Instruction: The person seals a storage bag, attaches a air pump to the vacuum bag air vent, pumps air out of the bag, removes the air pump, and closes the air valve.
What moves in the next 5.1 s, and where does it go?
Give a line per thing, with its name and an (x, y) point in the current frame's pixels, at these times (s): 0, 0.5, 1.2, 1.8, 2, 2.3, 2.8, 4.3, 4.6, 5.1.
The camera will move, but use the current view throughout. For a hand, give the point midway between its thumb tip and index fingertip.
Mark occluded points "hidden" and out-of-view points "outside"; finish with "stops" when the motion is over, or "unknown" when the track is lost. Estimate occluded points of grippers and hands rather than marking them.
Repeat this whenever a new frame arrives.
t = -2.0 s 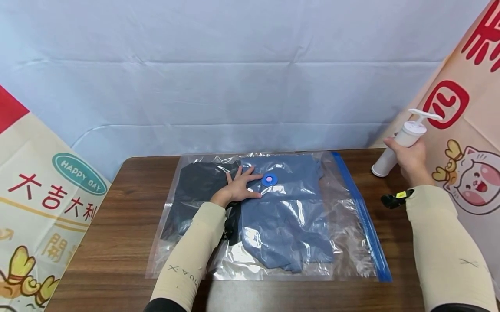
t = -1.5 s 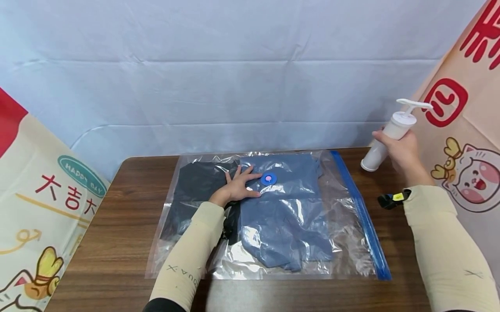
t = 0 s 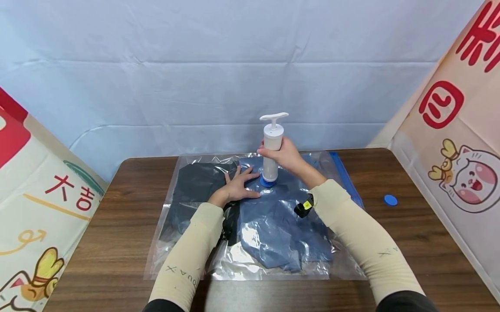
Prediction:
left hand: (266, 183) (266, 183) (265, 180) (264, 168) (273, 168) (275, 165) (276, 163) (278, 157) stops
right hand: (267, 146) (264, 149) (271, 145) (270, 147) (271, 147) (271, 146) (275, 139) (276, 137) stops

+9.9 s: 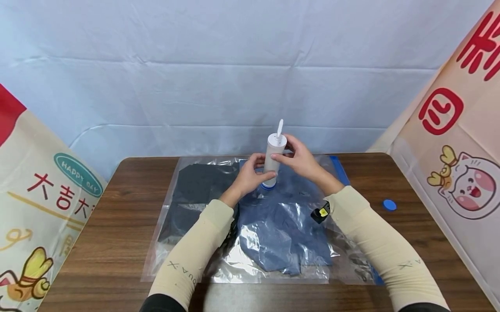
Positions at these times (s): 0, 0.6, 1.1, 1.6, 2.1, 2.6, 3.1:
right hand: (279, 147) (278, 146) (278, 146) (278, 149) (281, 144) (282, 127) unknown

